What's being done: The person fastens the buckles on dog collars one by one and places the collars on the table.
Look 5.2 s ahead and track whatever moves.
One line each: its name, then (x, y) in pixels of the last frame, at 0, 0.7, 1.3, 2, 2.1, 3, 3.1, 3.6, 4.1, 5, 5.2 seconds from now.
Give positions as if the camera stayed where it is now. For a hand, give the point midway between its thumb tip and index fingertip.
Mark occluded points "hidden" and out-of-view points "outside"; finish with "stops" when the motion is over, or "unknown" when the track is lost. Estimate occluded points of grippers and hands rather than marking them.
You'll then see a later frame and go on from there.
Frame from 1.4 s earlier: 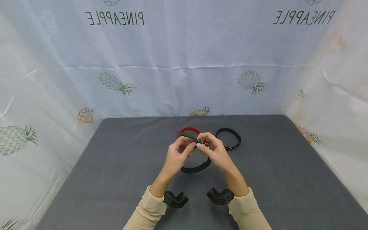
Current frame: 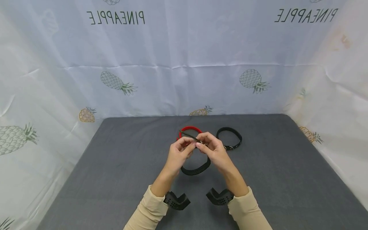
right hand: (197, 143) (198, 143) (199, 144) (203, 144) (204, 143) (208, 142) (207, 141) (204, 141) (206, 143) (204, 146) (204, 147)

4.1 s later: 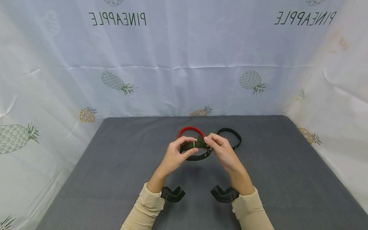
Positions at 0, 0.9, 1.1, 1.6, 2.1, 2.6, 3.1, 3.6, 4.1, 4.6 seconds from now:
dark green dog collar: (197, 150) (194, 150) (195, 150) (196, 151) (194, 151) (195, 151) (197, 151) (194, 149) (192, 147) (190, 146)
left hand: (198, 148) (197, 148) (197, 148) (197, 146) (194, 144) (195, 146) (196, 148) (190, 142) (184, 138) (182, 136)

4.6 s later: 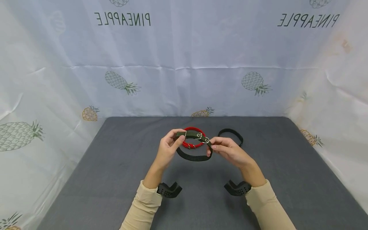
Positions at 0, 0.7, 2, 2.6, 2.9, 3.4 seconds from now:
dark green dog collar: (193, 146) (187, 141) (164, 130) (162, 136) (162, 138) (161, 138)
left hand: (185, 136) (169, 131) (141, 146) stops
right hand: (210, 149) (199, 143) (167, 139) (163, 142) (163, 145) (161, 147)

